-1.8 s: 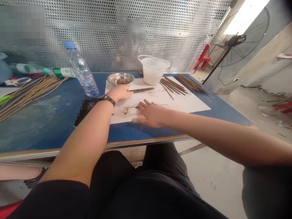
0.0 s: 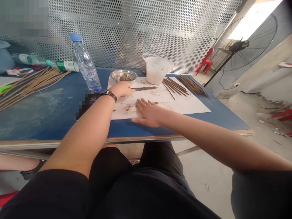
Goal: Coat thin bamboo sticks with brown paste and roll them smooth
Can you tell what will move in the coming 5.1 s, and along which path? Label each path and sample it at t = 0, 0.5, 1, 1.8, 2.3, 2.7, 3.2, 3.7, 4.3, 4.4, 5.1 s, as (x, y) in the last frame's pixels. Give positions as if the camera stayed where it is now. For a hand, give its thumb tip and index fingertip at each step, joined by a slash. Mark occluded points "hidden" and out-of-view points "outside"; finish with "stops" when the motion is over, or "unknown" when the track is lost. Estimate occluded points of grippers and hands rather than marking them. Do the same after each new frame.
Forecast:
paste-coated bamboo stick: (146, 104) (144, 103) (145, 104) (145, 104) (144, 101) (140, 96) (141, 96) (142, 97) (143, 97) (143, 97) (146, 100)
left hand: (135, 92)/(129, 95) (135, 93)/(130, 93) (135, 92)/(130, 94) (135, 93)/(130, 94) (134, 97)/(130, 97) (136, 98)/(132, 100) (138, 98)/(133, 100) (139, 98)/(135, 100) (138, 100)/(137, 99) (138, 99)/(138, 98) (140, 94)/(135, 96)
right hand: (130, 120)/(135, 103) (130, 114)/(134, 101) (131, 116)/(135, 102) (130, 116)/(134, 102) (138, 104)/(137, 99) (140, 97)/(138, 99) (141, 97)/(140, 99) (142, 97)/(140, 100) (144, 97)/(141, 99) (144, 97)/(141, 100) (143, 101)/(143, 101)

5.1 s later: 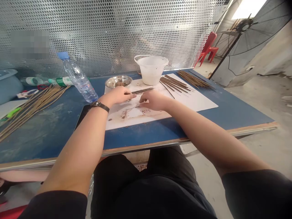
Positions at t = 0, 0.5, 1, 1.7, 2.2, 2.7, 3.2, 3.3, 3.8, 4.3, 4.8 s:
paste-coated bamboo stick: (143, 103) (147, 109) (146, 106) (146, 110) (149, 112) (145, 108) (148, 110) (146, 108) (152, 113) (146, 105) (148, 109)
right hand: (140, 105)/(140, 105) (129, 121)/(136, 104) (123, 111)/(135, 97) (126, 121)/(135, 105) (133, 133)/(139, 112) (129, 117)/(136, 102) (133, 125)/(139, 107) (130, 118)/(137, 103) (140, 137)/(143, 114) (131, 112)/(138, 98) (135, 125)/(142, 106)

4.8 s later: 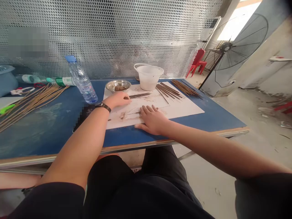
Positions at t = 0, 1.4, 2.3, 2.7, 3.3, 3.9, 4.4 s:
paste-coated bamboo stick: (145, 111) (147, 114) (146, 111) (148, 112) (144, 110) (145, 110) (135, 110)
left hand: (131, 102)/(129, 103) (131, 102)/(130, 102) (132, 102)/(130, 102) (131, 103)/(130, 102) (133, 102)/(130, 102) (132, 113)/(127, 114) (139, 114)/(132, 102)
right hand: (133, 126)/(139, 109) (132, 129)/(138, 113) (133, 118)/(139, 106) (134, 124)/(140, 109) (139, 96)/(144, 94) (161, 110)/(162, 109) (147, 107)/(151, 107)

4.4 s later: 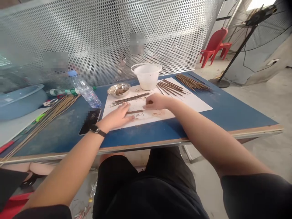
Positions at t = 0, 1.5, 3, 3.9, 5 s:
paste-coated bamboo stick: (133, 112) (131, 116) (130, 120) (129, 119) (130, 117)
left hand: (135, 116)/(130, 104) (146, 114)/(139, 102) (148, 125)/(140, 110) (147, 121)/(138, 107) (141, 99)/(138, 97)
right hand: (144, 108)/(149, 108) (145, 100)/(150, 102) stops

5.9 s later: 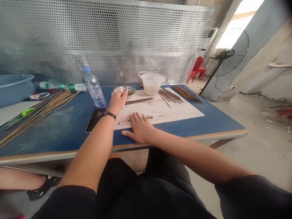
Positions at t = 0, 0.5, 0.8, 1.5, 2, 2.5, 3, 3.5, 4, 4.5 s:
paste-coated bamboo stick: (138, 119) (139, 120) (137, 115) (139, 114) (141, 118) (142, 119) (139, 114) (141, 118) (142, 119) (140, 112)
right hand: (121, 130)/(131, 115) (123, 134)/(132, 117) (122, 118)/(131, 108) (124, 117)/(133, 107) (126, 128)/(135, 114) (127, 133)/(136, 116) (125, 115)/(135, 106) (127, 127)/(137, 113) (129, 128)/(138, 114) (127, 113)/(136, 104)

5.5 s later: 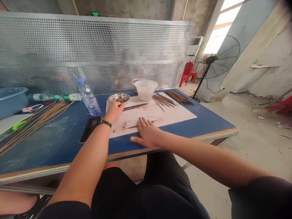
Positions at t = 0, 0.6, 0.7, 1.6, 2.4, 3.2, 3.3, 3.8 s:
paste-coated bamboo stick: (140, 125) (141, 121) (142, 125) (144, 125) (144, 126) (145, 125) (144, 122) (146, 124)
right hand: (129, 138)/(137, 122) (128, 130)/(135, 116) (130, 139)/(138, 122) (133, 140)/(140, 123) (127, 146)/(134, 127) (132, 138)/(136, 124) (130, 130)/(135, 119) (135, 139)/(138, 124)

